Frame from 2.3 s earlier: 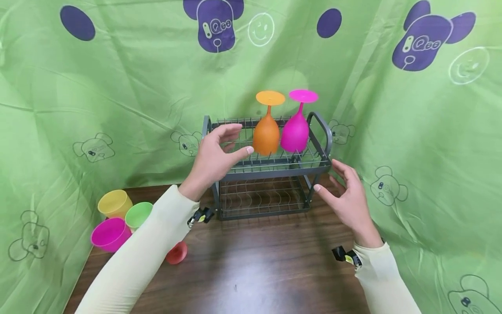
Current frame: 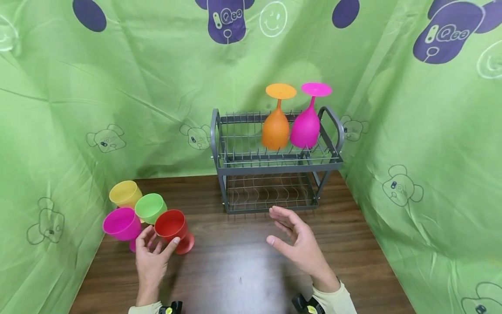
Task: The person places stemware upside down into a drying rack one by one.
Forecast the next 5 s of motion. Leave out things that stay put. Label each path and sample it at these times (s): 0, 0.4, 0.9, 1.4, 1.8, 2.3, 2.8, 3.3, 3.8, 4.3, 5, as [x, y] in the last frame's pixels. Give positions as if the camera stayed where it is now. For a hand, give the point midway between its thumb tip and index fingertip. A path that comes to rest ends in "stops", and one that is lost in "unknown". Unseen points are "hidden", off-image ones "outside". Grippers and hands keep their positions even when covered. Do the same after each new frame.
red plastic wine glass: [176, 233] [178, 231] [176, 232] [181, 232] [203, 233] [222, 245] [232, 249] [236, 251] [236, 249] [235, 240] [232, 229]
left hand: [161, 234] [167, 232] [165, 234] [174, 233] [192, 233] [217, 242] [231, 248] [236, 249] [236, 249] [233, 244] [218, 241]
right hand: [270, 224] [269, 227] [268, 227] [266, 228] [261, 227] [250, 231] [245, 237] [242, 243] [242, 242] [246, 236] [255, 227]

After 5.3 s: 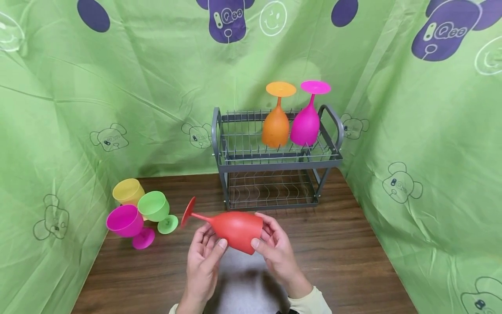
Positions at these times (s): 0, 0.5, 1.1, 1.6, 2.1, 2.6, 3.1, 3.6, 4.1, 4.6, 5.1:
red plastic wine glass: [229, 229] [226, 232] [224, 228] [220, 214] [219, 181] [226, 154] [232, 127] [243, 117] [244, 117] [246, 119] [247, 122]
left hand: [218, 233] [219, 233] [218, 229] [213, 215] [212, 179] [220, 148] [228, 120] [242, 110] [242, 111] [243, 114] [244, 119]
right hand: [251, 229] [246, 233] [249, 228] [267, 216] [291, 197] [312, 180] [333, 162] [336, 155] [333, 155] stops

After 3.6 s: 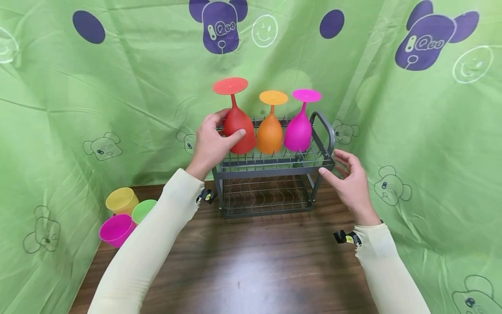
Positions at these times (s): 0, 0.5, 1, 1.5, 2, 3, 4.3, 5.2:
left hand: [236, 118] [236, 118] [237, 121] [238, 127] [238, 128] [222, 132] [114, 220] [113, 237]
right hand: [328, 159] [325, 159] [324, 160] [325, 162] [326, 163] [329, 169] [275, 211] [248, 231]

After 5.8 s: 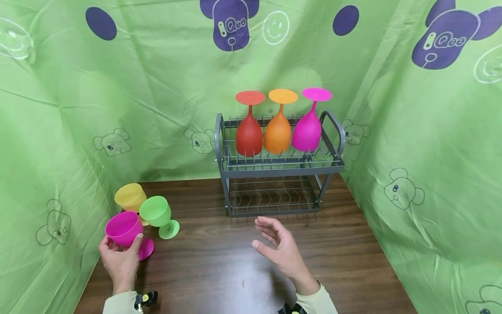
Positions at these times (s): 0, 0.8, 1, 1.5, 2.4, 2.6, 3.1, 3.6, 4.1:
magenta plastic wine glass: [129, 234] [135, 232] [147, 230] [180, 230] [230, 245] [234, 247] [236, 249] [235, 247] [234, 238]
left hand: [121, 235] [129, 232] [140, 231] [174, 231] [232, 249] [236, 250] [237, 251] [236, 251] [229, 243]
right hand: [254, 232] [260, 230] [260, 229] [260, 227] [245, 242] [245, 243] [243, 246] [243, 245] [250, 237]

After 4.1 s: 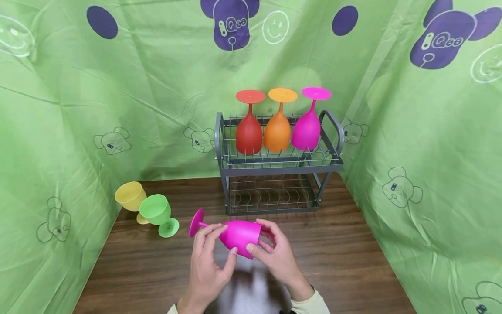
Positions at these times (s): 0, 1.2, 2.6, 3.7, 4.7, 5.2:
magenta plastic wine glass: [235, 235] [232, 244] [244, 225] [264, 197] [276, 189] [279, 189]
left hand: [230, 240] [223, 242] [242, 223] [263, 196] [274, 188] [278, 188]
right hand: [250, 235] [251, 244] [313, 188] [336, 147] stops

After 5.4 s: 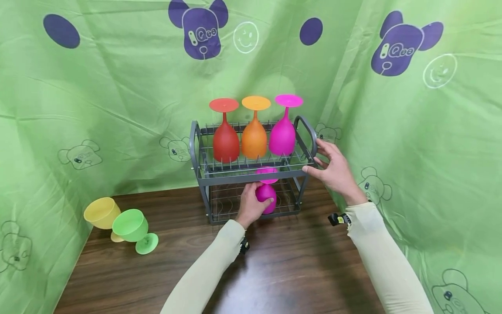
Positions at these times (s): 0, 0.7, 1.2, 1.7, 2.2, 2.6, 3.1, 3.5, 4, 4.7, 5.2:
magenta plastic wine glass: [267, 194] [282, 193] [285, 194] [287, 193] [283, 196] stops
left hand: [266, 193] [282, 192] [286, 194] [286, 195] [273, 197] [261, 201] [249, 207] [234, 209] [215, 214] [172, 222] [130, 233]

